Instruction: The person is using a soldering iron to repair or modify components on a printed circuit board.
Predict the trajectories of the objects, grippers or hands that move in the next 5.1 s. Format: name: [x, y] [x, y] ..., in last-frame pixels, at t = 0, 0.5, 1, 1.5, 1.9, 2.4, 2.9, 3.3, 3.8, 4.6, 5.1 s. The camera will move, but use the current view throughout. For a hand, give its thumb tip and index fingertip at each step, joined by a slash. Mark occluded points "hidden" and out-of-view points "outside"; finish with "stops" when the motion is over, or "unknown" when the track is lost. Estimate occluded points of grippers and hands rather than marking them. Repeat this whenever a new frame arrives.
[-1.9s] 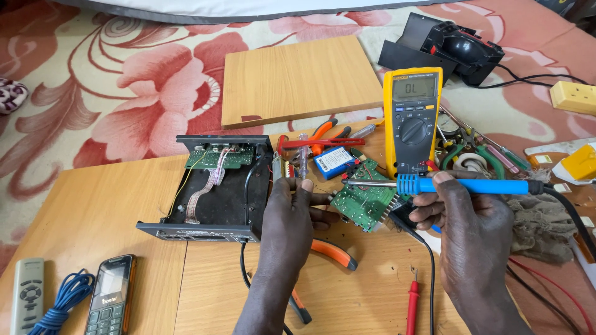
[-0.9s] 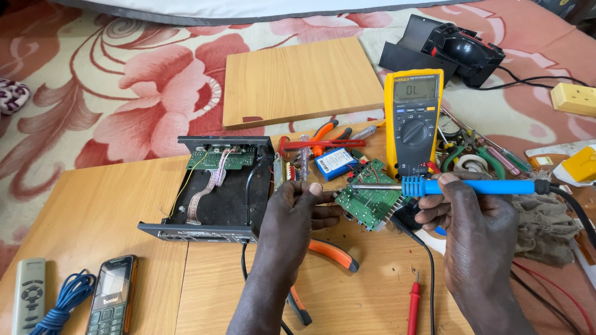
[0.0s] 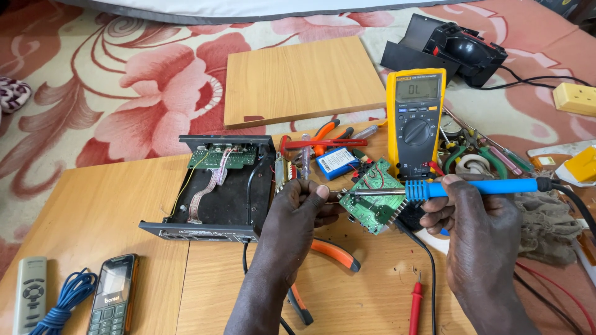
left hand: [323, 186]/[323, 198] [323, 185]/[325, 197] [324, 181]/[328, 189] [328, 184]/[317, 196] [328, 184]/[316, 197] [327, 184]/[316, 196] [329, 187]/[319, 196] [330, 188]/[320, 197] [329, 188]/[319, 197] [335, 191]/[330, 200] [333, 194]/[327, 203]
right hand: [451, 179]/[440, 182] [454, 179]/[442, 182] [462, 177]/[452, 180] [459, 176]/[446, 177] [453, 176]/[438, 180] [453, 176]/[439, 176] [452, 176]/[439, 179] [452, 176]/[439, 180] [452, 176]/[439, 180] [466, 177]/[452, 180] [465, 180]/[452, 178]

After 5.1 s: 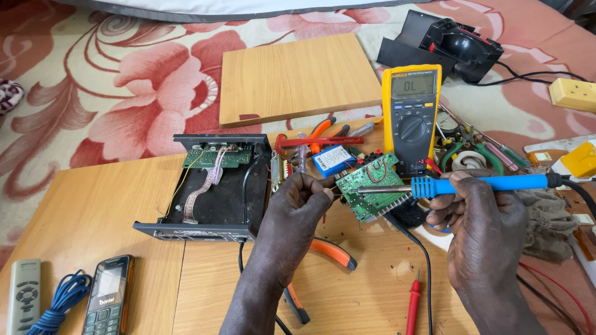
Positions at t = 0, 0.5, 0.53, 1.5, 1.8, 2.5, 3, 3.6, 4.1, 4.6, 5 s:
left hand: [329, 192]/[323, 201] [327, 187]/[321, 198] [327, 187]/[321, 197] [326, 186]/[319, 195] [327, 186]/[321, 196] [330, 189]/[325, 197] [326, 187]/[319, 199] [326, 186]/[317, 196] [323, 189]/[320, 202] [320, 186]/[318, 198] [316, 181]/[311, 191]
right hand: [461, 176]/[449, 174] [460, 174]/[447, 174] [459, 174]/[446, 174] [450, 174]/[439, 175] [450, 174]/[438, 175] [448, 174]/[437, 178] [449, 173]/[437, 177] [462, 172]/[450, 175] [467, 170]/[454, 172] stops

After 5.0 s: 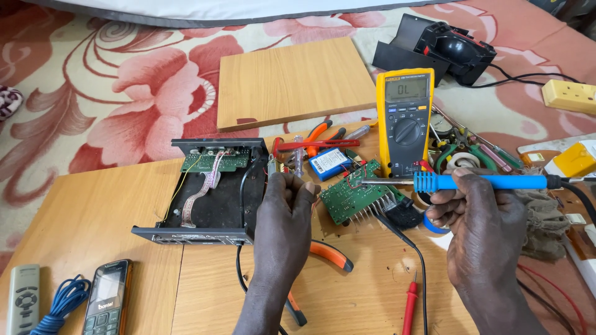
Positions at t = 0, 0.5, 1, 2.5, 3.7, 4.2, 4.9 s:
blue soldering iron: [454, 182] [455, 182] [459, 183] [451, 174] [438, 178] [441, 176] [461, 176]
loose green circuit board with heat sink: [357, 194] [357, 194] [357, 194] [350, 193] [330, 186] [329, 185] [342, 185]
left hand: [312, 184]/[307, 194] [304, 181]/[305, 190] [307, 188]/[308, 178] [367, 230]/[329, 190] [337, 202]/[308, 195] [336, 200]/[307, 196] [329, 205]/[321, 199]
right hand: [463, 173]/[449, 172] [465, 173]/[451, 171] [482, 165]/[457, 180] [468, 167]/[453, 163] [454, 164]/[434, 175] [463, 166]/[442, 170] [486, 168]/[462, 164]

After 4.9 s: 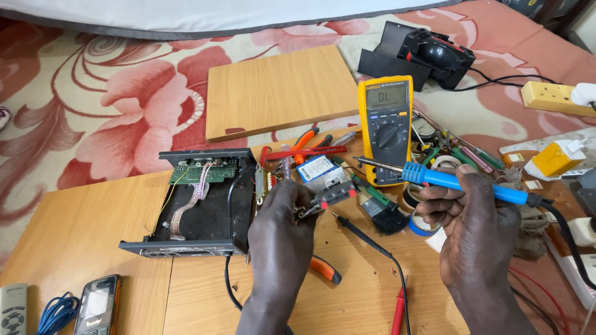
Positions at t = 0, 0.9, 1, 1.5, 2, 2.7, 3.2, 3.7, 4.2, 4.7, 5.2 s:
blue soldering iron: [442, 180] [444, 179] [445, 179] [452, 185] [419, 171] [445, 188] [449, 188] [442, 191] [446, 190] [458, 187] [449, 170]
loose green circuit board with heat sink: [326, 193] [342, 195] [337, 193] [312, 188] [300, 183] [330, 208] [335, 216] [337, 211] [341, 218] [349, 234] [348, 229]
left hand: [316, 212]/[307, 207] [316, 203]/[323, 209] [317, 221]/[319, 203] [322, 201]/[305, 185] [302, 188]/[286, 189] [327, 209]/[303, 200] [304, 199]/[310, 204] [334, 211]/[327, 215] [326, 211]/[321, 215] [303, 203]/[309, 209] [359, 253]/[318, 202]
right hand: [464, 171]/[443, 168] [467, 171]/[445, 170] [469, 171]/[449, 170] [480, 170]/[449, 176] [430, 171]/[413, 171] [459, 172]/[443, 184] [465, 172]/[445, 188] [452, 173]/[438, 186] [460, 174]/[445, 180] [475, 172]/[453, 179] [463, 156]/[442, 170]

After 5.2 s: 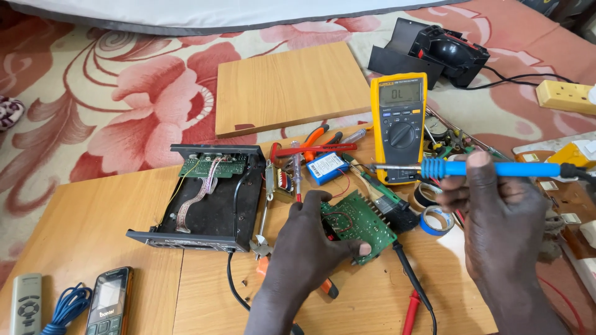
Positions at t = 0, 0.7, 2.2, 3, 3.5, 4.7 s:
blue soldering iron: [463, 168] [453, 181] [443, 183] stops
left hand: [370, 251]/[328, 199] [315, 211]/[324, 212] [339, 222]/[336, 229] [344, 215]/[341, 222] stops
right hand: [478, 154]/[455, 168] [456, 163]/[449, 169] [446, 167]/[434, 181] stops

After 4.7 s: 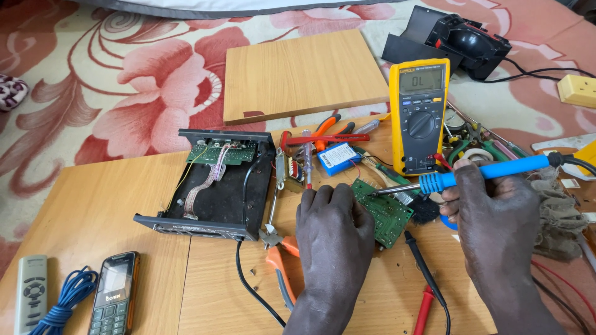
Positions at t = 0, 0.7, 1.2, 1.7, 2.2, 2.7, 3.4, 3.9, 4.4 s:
right hand: [465, 163]/[451, 180] [478, 160]/[466, 165] [476, 161]/[461, 172] [472, 162]/[456, 180] [473, 164]/[456, 184] [471, 162]/[456, 181] [472, 162]/[457, 177] [472, 164]/[456, 184] [471, 163]/[456, 183]

